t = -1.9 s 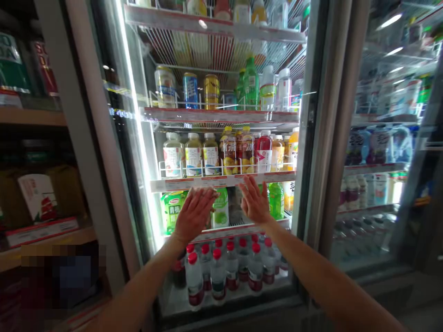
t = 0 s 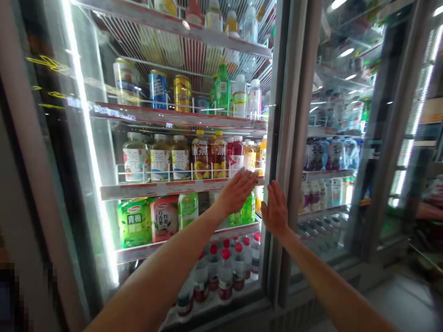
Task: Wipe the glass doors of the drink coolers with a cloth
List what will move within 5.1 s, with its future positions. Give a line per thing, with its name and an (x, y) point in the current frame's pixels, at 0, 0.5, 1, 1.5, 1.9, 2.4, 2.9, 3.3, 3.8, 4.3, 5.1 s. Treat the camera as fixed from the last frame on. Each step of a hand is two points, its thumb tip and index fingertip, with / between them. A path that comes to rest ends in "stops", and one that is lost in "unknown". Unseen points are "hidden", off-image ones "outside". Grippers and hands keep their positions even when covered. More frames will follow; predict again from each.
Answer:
beige cleaning cloth: hidden hidden (226, 224) (201, 171) (196, 174) (177, 160) (248, 150) (259, 143) (264, 139) (215, 154) (259, 165)
left hand: (247, 195)/(257, 183) (247, 236)/(258, 228) (225, 233)/(238, 224) (201, 189)/(212, 176) (196, 197)/(207, 182) (160, 180)/(154, 155) (158, 181)/(144, 159) (157, 181)/(143, 159) (159, 182)/(145, 158) (159, 182)/(147, 159) (157, 184)/(147, 162)
right hand: (263, 201)/(270, 185) (271, 204)/(276, 187) (257, 210)/(258, 192) (241, 206)/(242, 189) (236, 208)/(236, 189) (171, 187)/(168, 170) (232, 171)/(237, 155) (244, 155)/(252, 140) (246, 153)/(253, 141) (215, 179)/(213, 163) (244, 182)/(249, 167)

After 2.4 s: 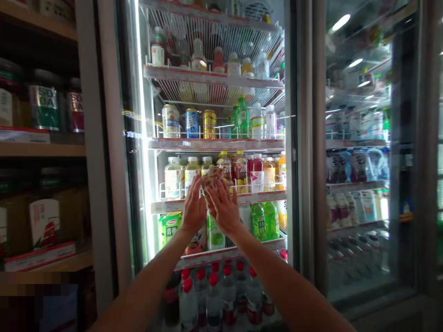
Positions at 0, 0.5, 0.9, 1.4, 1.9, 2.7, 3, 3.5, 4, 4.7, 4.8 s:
beige cleaning cloth: (213, 178) (271, 167) (281, 160) (284, 157) (242, 171) (282, 179) (282, 187) (275, 175) (262, 188) (253, 166) (231, 167)
left hand: (201, 195)/(198, 176) (197, 196)/(190, 179) (196, 196)/(189, 179) (197, 197)/(189, 178) (197, 197)/(190, 179) (196, 199)/(189, 181) (197, 206)/(192, 187) (196, 207)/(190, 190) unknown
right hand: (207, 201)/(205, 187) (258, 186)/(262, 172) (267, 171)/(274, 158) (269, 169)/(274, 158) (243, 193)/(241, 179) (269, 196)/(273, 182) (268, 204)/(269, 190) (261, 193)/(265, 177) (257, 207)/(255, 193) (243, 187)/(244, 171) (227, 193)/(224, 176)

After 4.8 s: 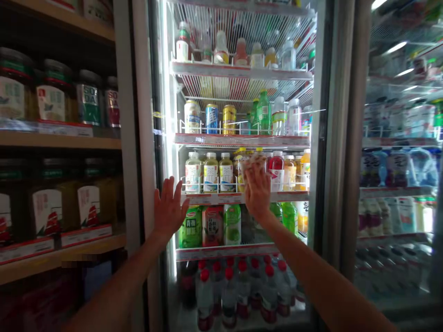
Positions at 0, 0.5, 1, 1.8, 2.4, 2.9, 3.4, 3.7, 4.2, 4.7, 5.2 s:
beige cleaning cloth: (254, 163) (209, 162) (162, 173) (252, 160) (296, 177) (318, 203) (282, 172) (246, 224) (249, 200) (254, 187) (267, 183)
left hand: (188, 198)/(180, 180) (173, 195)/(168, 178) (158, 181)/(149, 164) (203, 188)/(200, 171) (211, 191)/(207, 174) (215, 203)/(209, 186) (214, 212)/(210, 195) (210, 218)/(209, 201) stops
right hand: (248, 190)/(246, 172) (217, 180)/(204, 164) (176, 191)/(157, 182) (251, 181)/(244, 168) (290, 197)/(288, 181) (303, 219)/(309, 206) (272, 200)/(270, 183) (255, 235)/(240, 226) (255, 222)/(244, 208) (254, 212)/(248, 197) (264, 210)/(262, 194)

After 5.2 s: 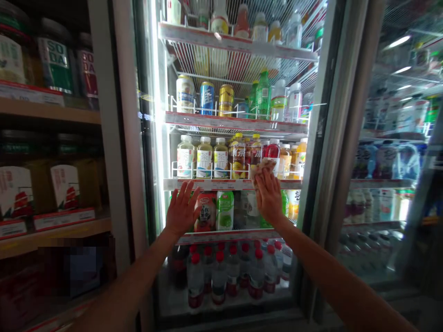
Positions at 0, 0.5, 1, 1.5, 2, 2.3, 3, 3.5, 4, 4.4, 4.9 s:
beige cleaning cloth: (262, 170) (309, 187) (276, 199) (236, 180) (228, 146) (194, 152) (176, 209) (220, 190) (235, 204) (248, 197) (259, 202)
left hand: (201, 204)/(201, 189) (202, 204)/(201, 189) (201, 204)/(201, 189) (193, 205)/(199, 190) (169, 186)/(164, 167) (160, 196)/(158, 179) (142, 232)/(142, 210) (180, 236)/(182, 218) (208, 223)/(203, 203) (208, 221)/(202, 201) (210, 221)/(202, 202)
right hand: (258, 196)/(256, 180) (295, 203)/(302, 189) (274, 211)/(272, 197) (243, 193)/(232, 180) (228, 164)/(218, 146) (205, 170)/(188, 153) (187, 225)/(167, 215) (223, 214)/(213, 202) (235, 226)/(228, 211) (243, 216)/(238, 201) (259, 219)/(257, 204)

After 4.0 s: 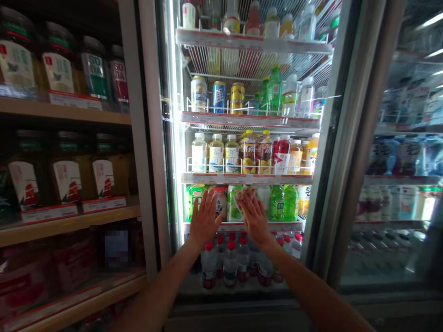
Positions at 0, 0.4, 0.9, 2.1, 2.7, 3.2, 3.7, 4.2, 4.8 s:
beige cleaning cloth: (246, 196) (258, 190) (268, 195) (308, 184) (261, 197) (268, 192) (280, 184) (289, 172) (248, 189)
left hand: (221, 213)/(216, 195) (221, 211)/(216, 193) (223, 211)/(216, 193) (225, 210)/(217, 193) (224, 211)/(223, 194) (224, 211)/(221, 194) (223, 211)/(221, 195) (223, 211)/(222, 195) (211, 200)/(204, 182)
right hand: (246, 217)/(239, 203) (253, 208)/(249, 194) (268, 211)/(267, 197) (291, 201)/(299, 186) (268, 212)/(259, 199) (272, 206)/(265, 193) (272, 202)/(270, 187) (274, 192)/(279, 177) (251, 203)/(244, 189)

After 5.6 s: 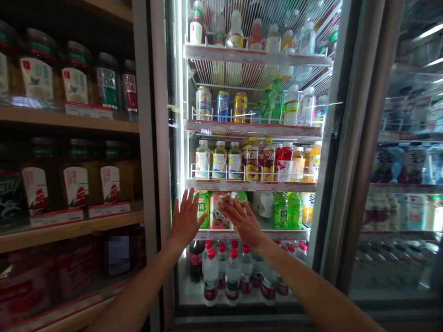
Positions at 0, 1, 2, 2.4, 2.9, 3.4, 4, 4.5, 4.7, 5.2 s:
beige cleaning cloth: (225, 202) (188, 176) (176, 156) (206, 154) (274, 140) (286, 153) (320, 147) (312, 131) (261, 144) (247, 152)
left hand: (205, 210)/(199, 192) (169, 217)/(162, 196) (169, 179)/(161, 158) (185, 173)/(178, 153) (215, 169)/(208, 149) stops
right hand: (234, 214)/(220, 202) (194, 200)/(182, 184) (188, 169)/(169, 156) (215, 167)/(201, 153) (260, 160)/(258, 145) (283, 170)/(281, 156) (302, 159)/(306, 143) (294, 145)/(298, 132) (263, 161)/(256, 148) (252, 168)/(242, 157)

